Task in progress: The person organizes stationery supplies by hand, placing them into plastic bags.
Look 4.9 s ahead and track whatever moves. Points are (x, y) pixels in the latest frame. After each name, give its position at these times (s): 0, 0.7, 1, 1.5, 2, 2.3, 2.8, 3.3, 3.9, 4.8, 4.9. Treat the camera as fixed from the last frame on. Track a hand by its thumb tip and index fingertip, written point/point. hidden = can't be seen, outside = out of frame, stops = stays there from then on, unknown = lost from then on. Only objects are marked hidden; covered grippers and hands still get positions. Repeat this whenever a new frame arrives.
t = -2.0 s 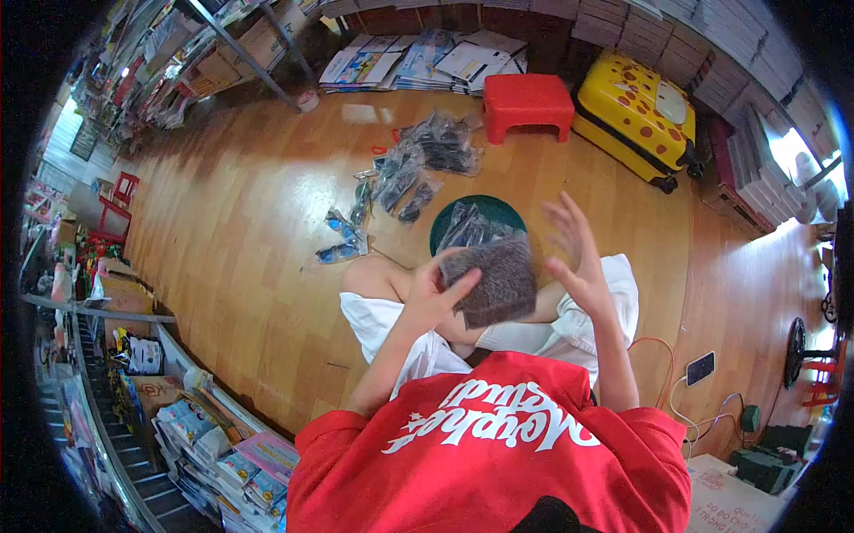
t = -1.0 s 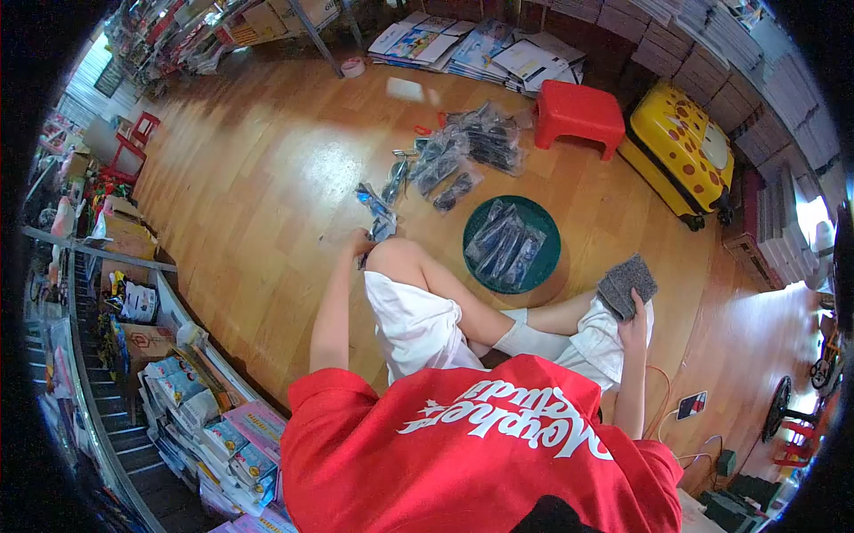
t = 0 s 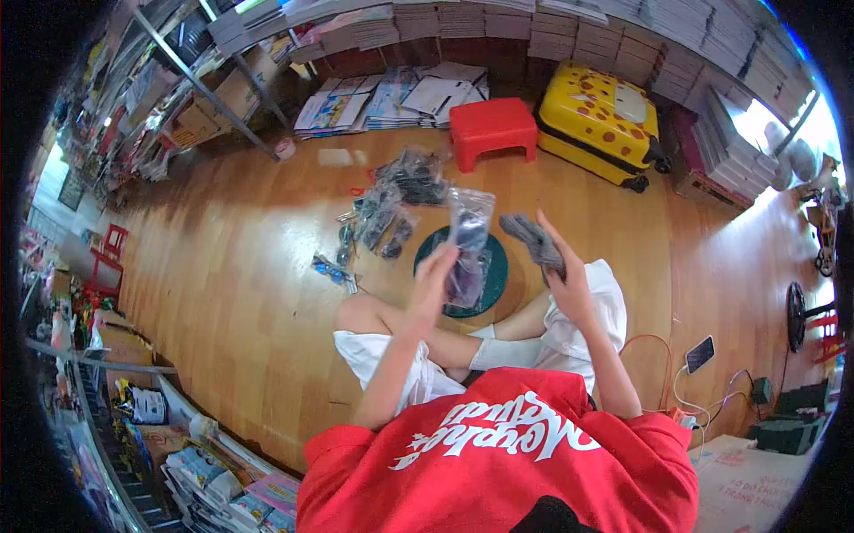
grey cleaning cloth: (532, 243) (474, 247) (457, 288) (442, 303) (446, 292) (440, 302) (480, 291) (476, 287) (462, 233) (436, 273) (432, 269)
blue sunglasses in clear bag: (467, 247) (448, 262) (441, 256) (420, 262) (422, 256) (414, 260) (449, 247) (451, 247) (439, 256) (417, 271) (417, 277)
left hand: (452, 251)/(465, 250) (445, 280)/(447, 255) (433, 284)/(440, 263) (427, 292)/(418, 271) (422, 293)/(422, 272) (413, 297)/(419, 267) (446, 302)/(456, 277) (438, 301)/(447, 275) (462, 298)/(460, 277) (426, 293)/(423, 274) (432, 300)/(421, 279)
right hand: (542, 268)/(541, 227) (474, 280)/(467, 242) (462, 339)/(446, 313) (458, 345)/(435, 313) (454, 334)/(430, 304) (453, 350)/(424, 322) (476, 337)/(462, 302) (471, 335)/(462, 301) (475, 276)/(466, 237) (442, 311)/(436, 266) (441, 312)/(438, 260)

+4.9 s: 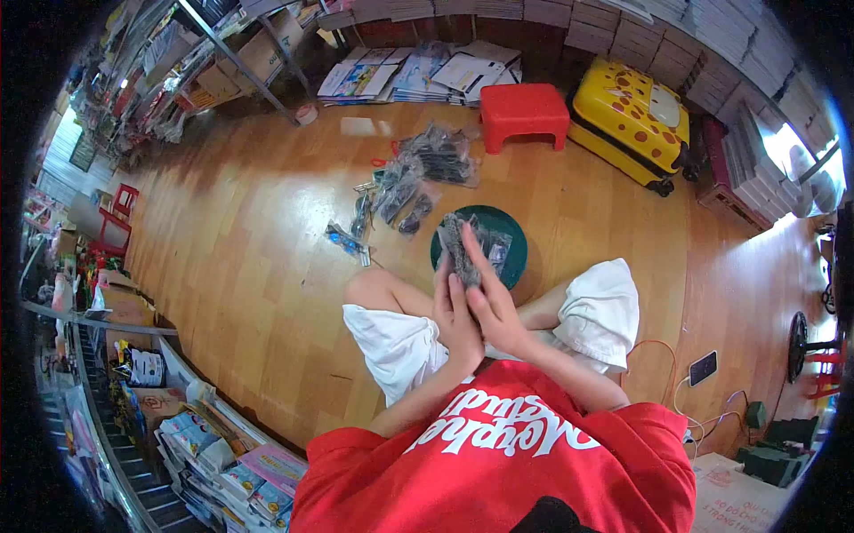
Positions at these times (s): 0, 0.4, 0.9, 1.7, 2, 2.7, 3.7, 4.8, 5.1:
grey cleaning cloth: (459, 251) (462, 304) (512, 310) (484, 278) (486, 278) (492, 247) (527, 256) (587, 261) (587, 261)
blue sunglasses in clear bag: (444, 259) (427, 256) (477, 296) (513, 263) (503, 258) (465, 279) (471, 294) (495, 259) (492, 261)
left hand: (454, 283)/(444, 259) (425, 261)/(421, 242) (416, 268)/(408, 242) (448, 310)/(461, 283) (455, 305)/(471, 289) (447, 297)/(463, 277) (432, 309)/(451, 303) (504, 286)/(493, 271) (497, 293)/(483, 282)
right hand: (464, 297)/(467, 241) (457, 350)/(461, 281) (513, 317)/(506, 297) (461, 326)/(450, 290) (471, 313)/(463, 282) (483, 289)/(478, 254) (545, 233)/(540, 234) (615, 250)/(600, 246) (615, 250)/(600, 246)

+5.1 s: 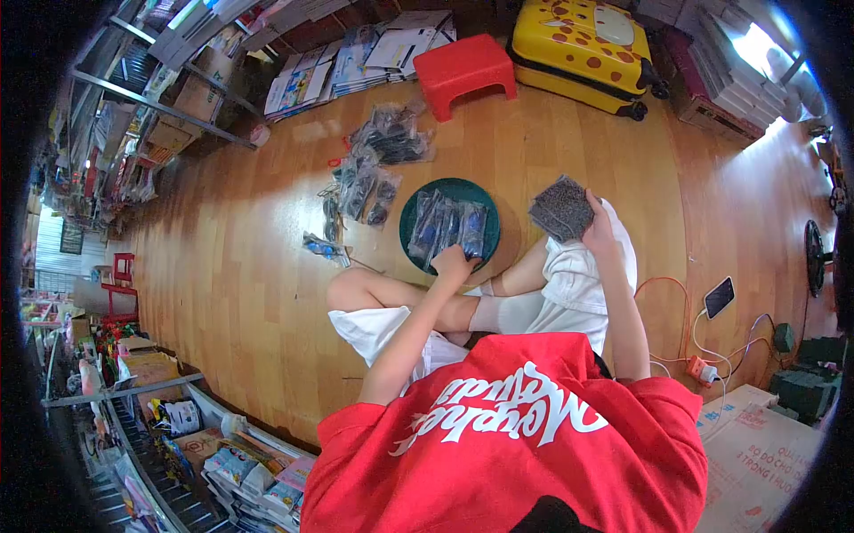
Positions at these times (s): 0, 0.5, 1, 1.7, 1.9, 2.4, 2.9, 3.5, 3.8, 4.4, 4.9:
grey cleaning cloth: (562, 209) (561, 209) (561, 209) (559, 209) (559, 208) (559, 208) (559, 208) (557, 208) (479, 182) (386, 260) (373, 252)
blue sunglasses in clear bag: (471, 229) (455, 218) (474, 233) stops
blue sunglasses in clear bag: (322, 247) (322, 247) (322, 247) (322, 247) (319, 249) (325, 281) (298, 280) (285, 241) (419, 233) (433, 311) (427, 311)
left hand: (477, 263)/(460, 255) (434, 219)/(427, 213) (473, 211)/(469, 195) (327, 270)/(320, 251) (334, 268)/(332, 241) (330, 269)/(318, 265) (300, 264)/(306, 271) (275, 234)/(286, 230) (398, 229)/(399, 203) (422, 291)/(423, 267) (414, 283)/(406, 261)
right hand: (590, 191)/(573, 190) (588, 190)/(572, 189) (588, 191)/(573, 189) (585, 189)/(570, 188) (585, 189)/(571, 188) (585, 189)/(572, 188) (587, 189)/(571, 188) (584, 191)/(571, 191) (495, 185)/(477, 153) (402, 306)/(385, 250) (391, 279)/(379, 216)

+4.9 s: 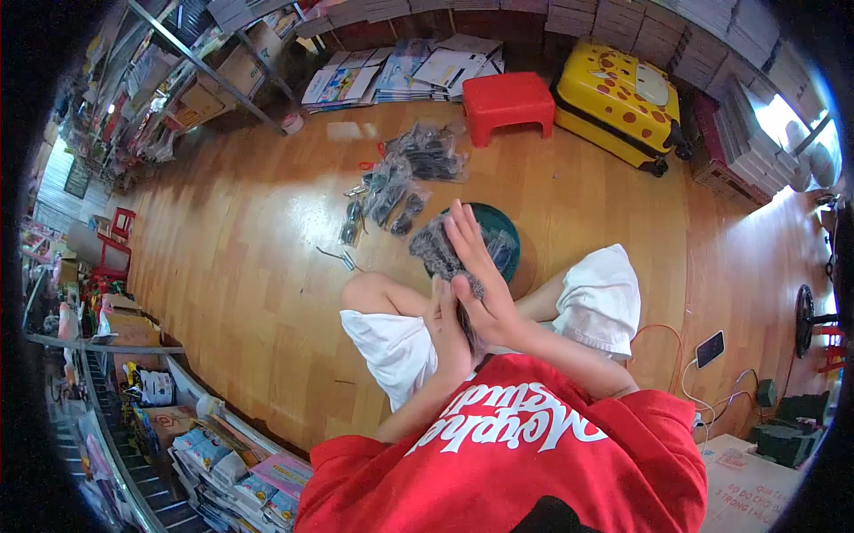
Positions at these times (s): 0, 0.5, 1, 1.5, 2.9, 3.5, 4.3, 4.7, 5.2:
grey cleaning cloth: (440, 252) (443, 241) (437, 253) (430, 275) (463, 288) (450, 240) (462, 262) (440, 277) (454, 226)
blue sunglasses in clear bag: (466, 320) (468, 316) (436, 278) (406, 243) (462, 241) (443, 229) (449, 242) (444, 223) (465, 268)
left hand: (457, 291)/(449, 270) (466, 293)/(448, 270) (452, 277)/(431, 257) (417, 277)/(424, 266) (445, 283)/(455, 250) (446, 293)/(447, 263) (436, 288)/(440, 265) (445, 293)/(437, 265) (469, 300)/(463, 269)
right hand: (454, 280)/(451, 219) (455, 275)/(452, 218) (447, 297)/(448, 237) (441, 308)/(441, 253) (454, 310)/(476, 252) (446, 257)/(461, 196) (461, 277)/(478, 213) (447, 297)/(462, 236) (461, 245)/(475, 181)

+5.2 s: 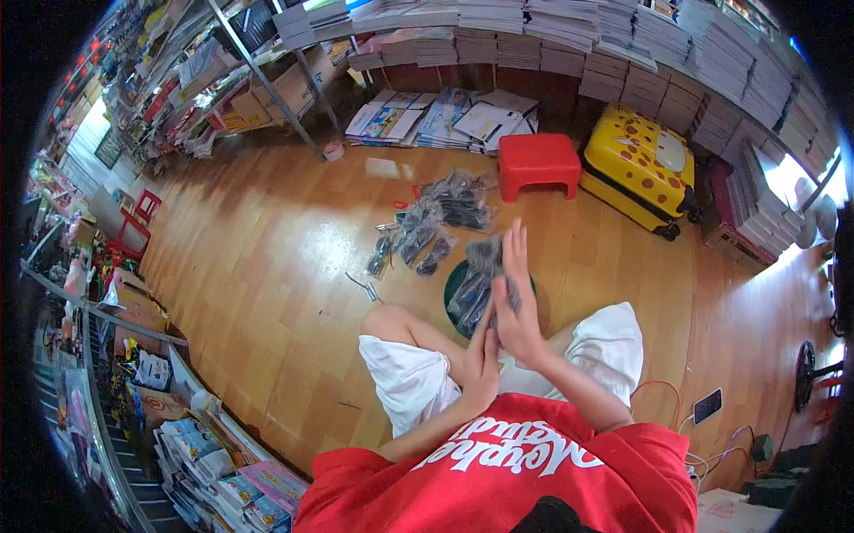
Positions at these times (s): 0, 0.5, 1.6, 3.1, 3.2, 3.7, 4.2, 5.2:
grey cleaning cloth: (490, 266) (491, 258) (573, 298) (588, 307) (587, 307) (589, 306) (516, 298) (505, 340)
blue sunglasses in clear bag: (491, 306) (492, 324) (476, 290) stops
thin metal tool: (367, 289) (367, 289) (367, 289) (361, 267) (369, 260) (494, 264) (482, 289) (503, 330)
left hand: (491, 334)/(488, 308) (484, 333)/(485, 308) (463, 307)/(461, 286) (349, 269)/(351, 265) (364, 263)/(367, 260) (475, 258)/(482, 255) (473, 291)/(476, 276) (497, 319)/(509, 292)
right hand: (494, 284)/(512, 230) (492, 264)/(511, 220) (607, 289)/(592, 286) (614, 300)/(601, 295) (613, 300)/(599, 295) (617, 299)/(602, 293) (538, 297)/(538, 273) (501, 320)/(490, 317)

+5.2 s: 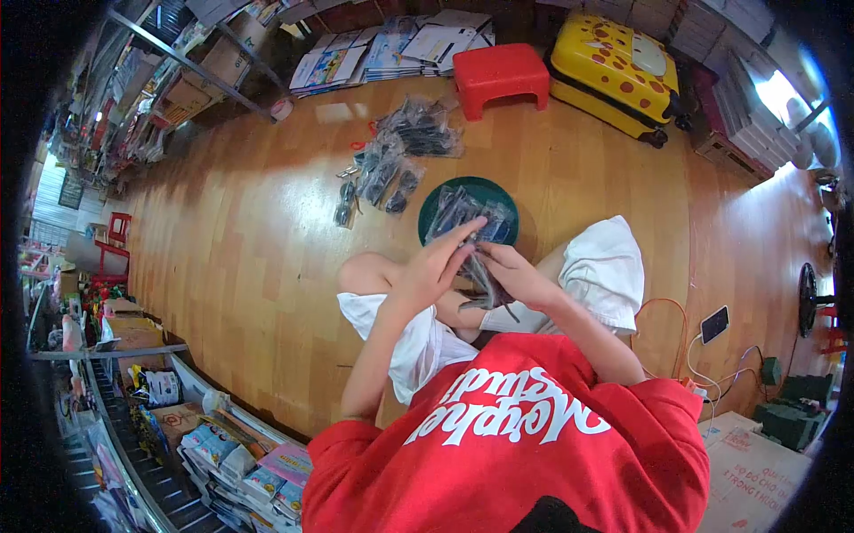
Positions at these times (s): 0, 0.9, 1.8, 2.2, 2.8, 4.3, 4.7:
grey cleaning cloth: (486, 277) (485, 260) (522, 318) (552, 307) (475, 305) (486, 296) (512, 245)
thin metal tool: (482, 266) (472, 256) (464, 255) (379, 229) (461, 255) (449, 249) (428, 228)
left hand: (471, 256)/(479, 222) (452, 231)/(464, 213) (448, 238)/(452, 216) (363, 215)/(365, 193) (445, 245)/(455, 226) (454, 251)/(470, 247) (421, 255)/(430, 255)
right hand: (477, 255)/(465, 252) (508, 223)/(482, 229) (505, 295)/(504, 309) (551, 277)/(534, 284) (482, 263)/(465, 274) (484, 288)/(482, 273) (524, 262)/(515, 233)

